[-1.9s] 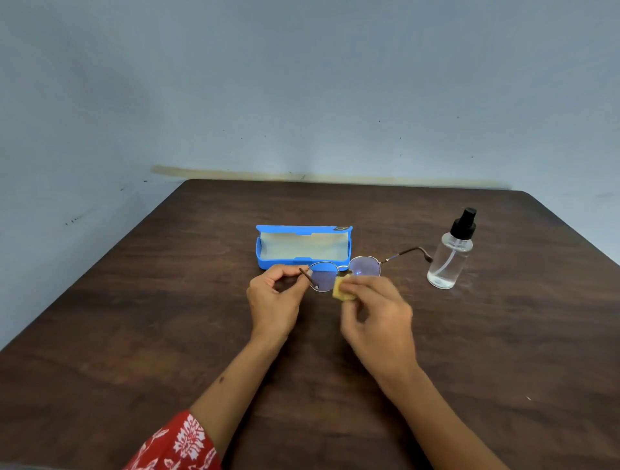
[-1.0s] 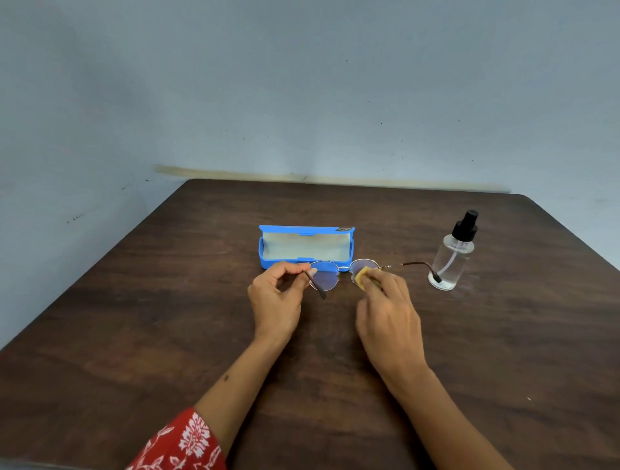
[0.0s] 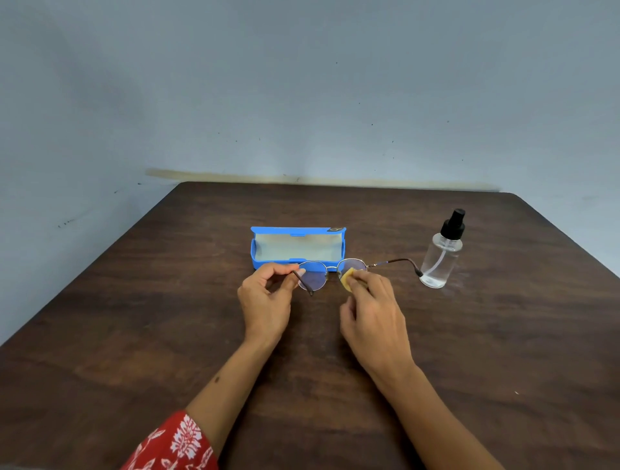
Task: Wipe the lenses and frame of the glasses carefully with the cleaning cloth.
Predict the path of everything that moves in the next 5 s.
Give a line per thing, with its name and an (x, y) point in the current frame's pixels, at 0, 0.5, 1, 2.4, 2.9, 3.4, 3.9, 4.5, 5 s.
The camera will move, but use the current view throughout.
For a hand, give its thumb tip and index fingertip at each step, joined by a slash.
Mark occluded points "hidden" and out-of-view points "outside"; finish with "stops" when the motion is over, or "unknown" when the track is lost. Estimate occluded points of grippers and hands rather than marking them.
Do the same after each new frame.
yellow cleaning cloth: (348, 279) (362, 275) (350, 277) (355, 276) (354, 277) (359, 277) (348, 277) (353, 276) (348, 276)

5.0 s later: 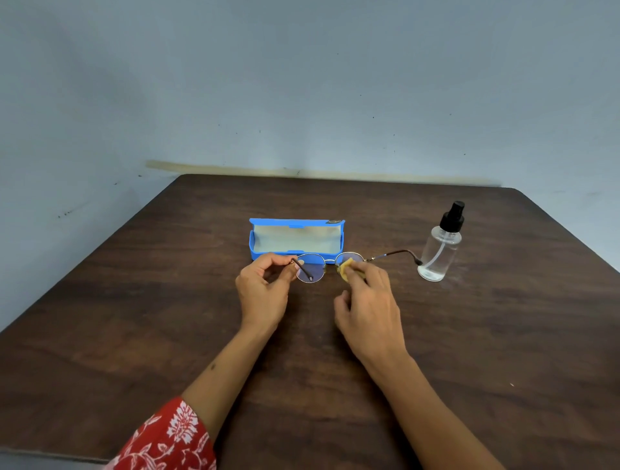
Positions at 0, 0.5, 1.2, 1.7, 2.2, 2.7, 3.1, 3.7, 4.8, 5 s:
yellow cleaning cloth: (346, 268) (358, 268) (359, 268) (352, 269) (351, 269) (364, 268) (360, 268) (360, 268) (363, 270) (346, 270)
right hand: (347, 301)/(346, 274) (357, 296)/(356, 275) (359, 294)/(357, 275) (354, 297)/(350, 276) (353, 297)/(350, 275) (364, 295)/(362, 276) (363, 294)/(359, 274) (359, 297)/(356, 278) (363, 294)/(362, 275) (350, 302)/(346, 278)

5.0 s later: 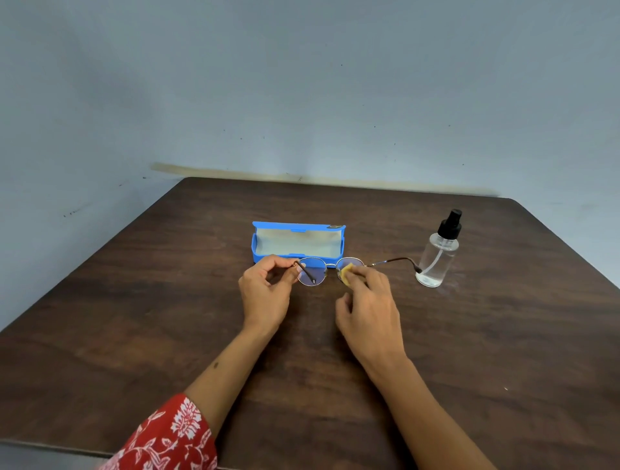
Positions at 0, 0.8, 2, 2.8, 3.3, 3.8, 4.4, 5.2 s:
yellow cleaning cloth: (346, 274) (356, 273) (364, 275) (365, 276) (355, 274) (349, 276) (348, 273) (380, 278)
right hand: (349, 305)/(346, 281) (356, 301)/(355, 280) (365, 298)/(363, 278) (365, 297)/(364, 277) (355, 298)/(353, 276) (351, 300)/(347, 275) (351, 303)/(346, 272) (393, 281)/(380, 264)

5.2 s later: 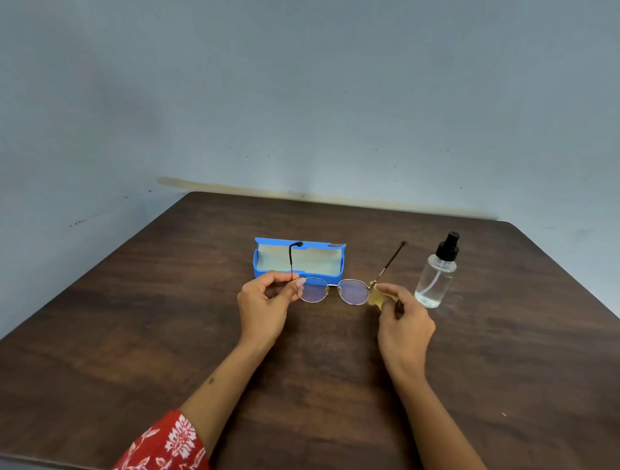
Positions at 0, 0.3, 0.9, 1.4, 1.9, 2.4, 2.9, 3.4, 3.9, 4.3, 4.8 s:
metal-framed eyeglasses: (333, 285) (333, 291) (348, 299) (356, 290) (336, 260) (336, 253) (343, 259) (341, 262) (335, 261) stops
yellow cleaning cloth: (379, 298) (366, 284) (375, 289) (380, 284) (370, 285) (321, 240) (322, 249) (316, 251) (308, 260) (309, 261) (318, 255)
left hand: (301, 281)/(297, 276) (301, 281)/(298, 274) (307, 285)/(314, 281) (318, 272)/(324, 279) (298, 251)/(302, 263) (303, 250)/(309, 261) (301, 252)/(306, 264) (300, 253)/(305, 263) (298, 251)/(303, 261) (297, 253)/(302, 263) (294, 253)/(299, 264)
right hand: (392, 301)/(379, 283) (376, 286)/(367, 278) (391, 278)/(383, 274) (398, 272)/(385, 273) (365, 292)/(368, 272) (334, 247)/(325, 246) (333, 260)/(325, 253) (319, 270)/(318, 253) (319, 277)/(311, 260) (321, 280)/(311, 263) (336, 272)/(323, 255)

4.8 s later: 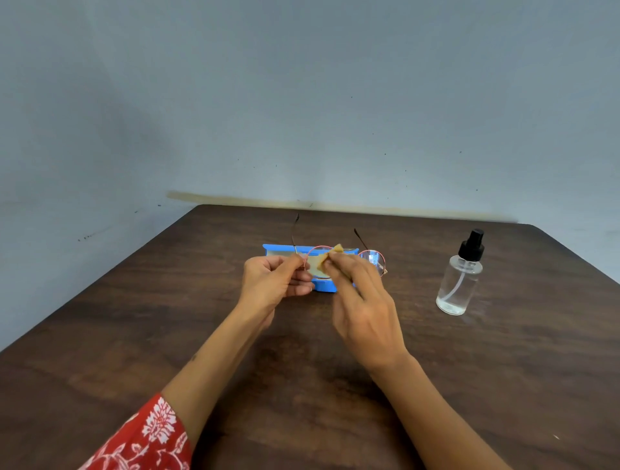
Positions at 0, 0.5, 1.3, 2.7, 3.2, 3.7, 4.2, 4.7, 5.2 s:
yellow cleaning cloth: (329, 256) (332, 250) (328, 252) (318, 265) (331, 252) (328, 251) (315, 261) (309, 273) (316, 267)
right hand: (350, 273)/(335, 257) (345, 268)/(336, 248) (347, 269)/(334, 251) (338, 276)/(325, 261) (348, 276)/(338, 253) (347, 272)/(336, 252) (333, 278)/(321, 261) (330, 283)/(316, 268) (337, 278)/(322, 266)

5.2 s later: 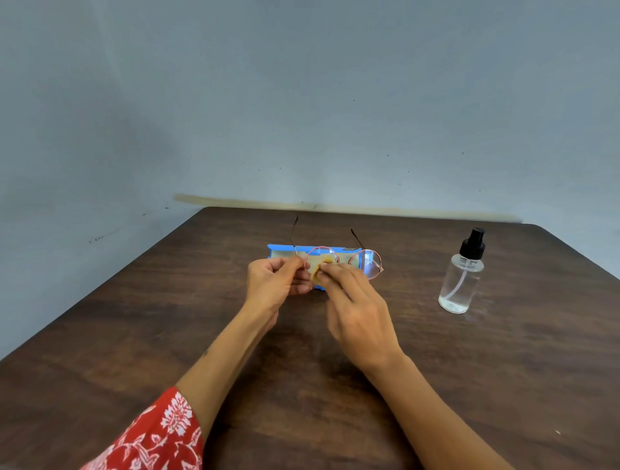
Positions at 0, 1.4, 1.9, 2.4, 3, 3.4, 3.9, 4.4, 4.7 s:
yellow cleaning cloth: (320, 266) (338, 254) (337, 254) (332, 253) (343, 248) (335, 249) (343, 247) (342, 251) (377, 248)
right hand: (340, 277)/(326, 266) (354, 282)/(346, 253) (350, 284)/(341, 254) (344, 285)/(336, 254) (354, 281)/(347, 249) (347, 283)/(338, 250) (352, 280)/(346, 248) (352, 282)/(345, 251) (379, 278)/(384, 244)

